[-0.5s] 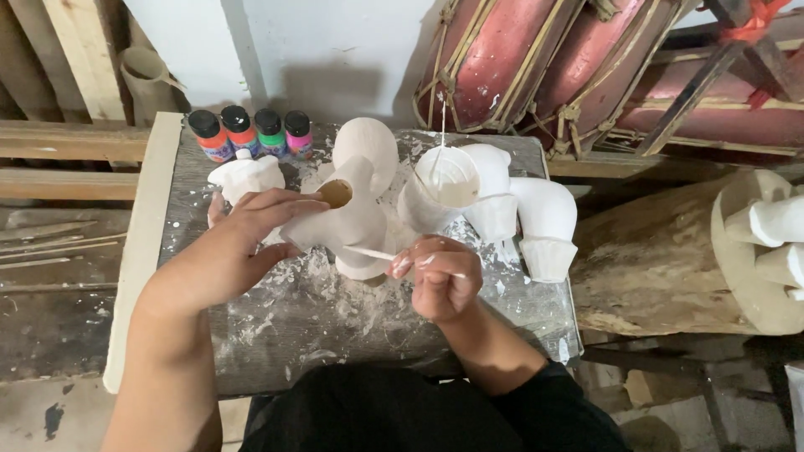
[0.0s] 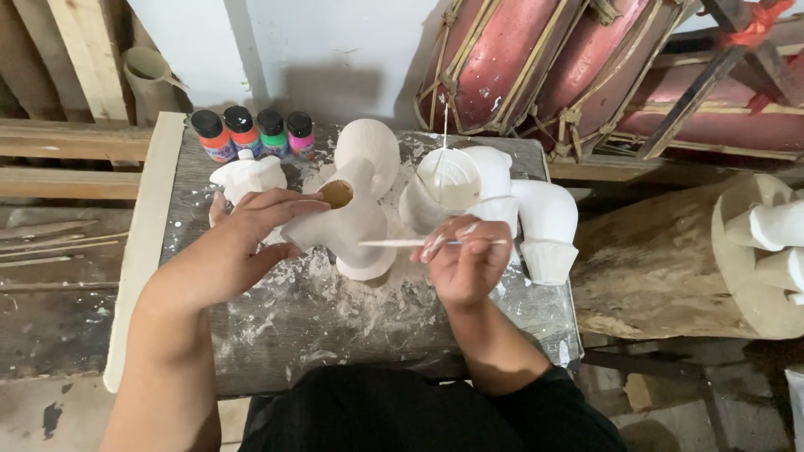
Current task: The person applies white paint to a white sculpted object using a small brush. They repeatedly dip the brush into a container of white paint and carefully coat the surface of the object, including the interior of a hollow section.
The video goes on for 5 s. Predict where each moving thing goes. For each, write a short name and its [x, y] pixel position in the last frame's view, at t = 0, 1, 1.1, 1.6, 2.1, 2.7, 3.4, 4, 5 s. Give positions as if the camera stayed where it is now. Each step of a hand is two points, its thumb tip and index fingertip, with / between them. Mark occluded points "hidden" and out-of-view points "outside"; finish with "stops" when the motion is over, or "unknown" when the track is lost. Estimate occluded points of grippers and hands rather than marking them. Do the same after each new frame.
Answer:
white hollow torso sculpture: [344, 226] [342, 226] [343, 228] [344, 227] [346, 230] [347, 231] [344, 228] [349, 230] [415, 238]
small white paintbrush: [430, 242] [444, 219] [436, 222] [444, 210] [445, 217] [447, 215] [450, 212] [489, 187] [463, 181]
left hand: [289, 249]/[324, 209] [284, 250]/[318, 211] [284, 252]/[320, 211] [288, 250]/[321, 210] [295, 255]/[325, 215] [294, 258]/[326, 218] [291, 255]/[322, 212] [299, 258]/[332, 217] [408, 287]/[428, 233]
right hand: [470, 244]/[465, 242] [499, 208]/[483, 203] [479, 210]/[469, 208] [488, 201]/[476, 199] [499, 206]/[482, 204] [497, 208]/[484, 203] [493, 213]/[484, 206] [542, 183]/[515, 174] [462, 172]/[462, 168]

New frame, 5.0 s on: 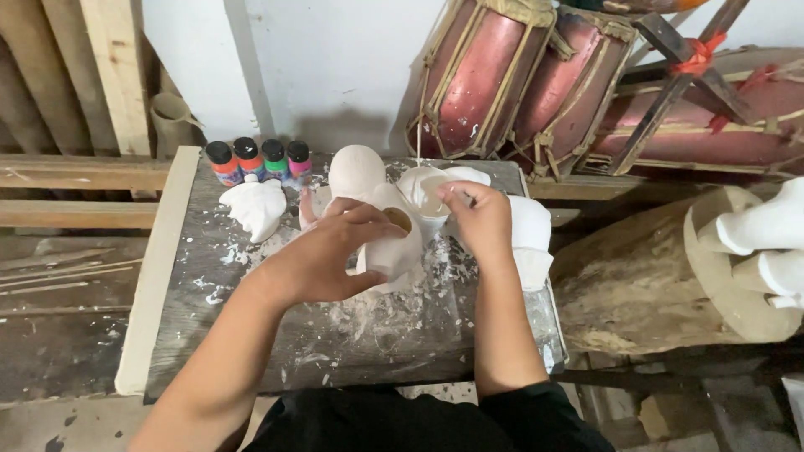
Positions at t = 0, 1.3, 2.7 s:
white hollow torso sculpture: [392, 241] [371, 249] [349, 255]
left hand: [386, 282]/[403, 238] [361, 301]/[378, 256] [291, 273]/[335, 243]

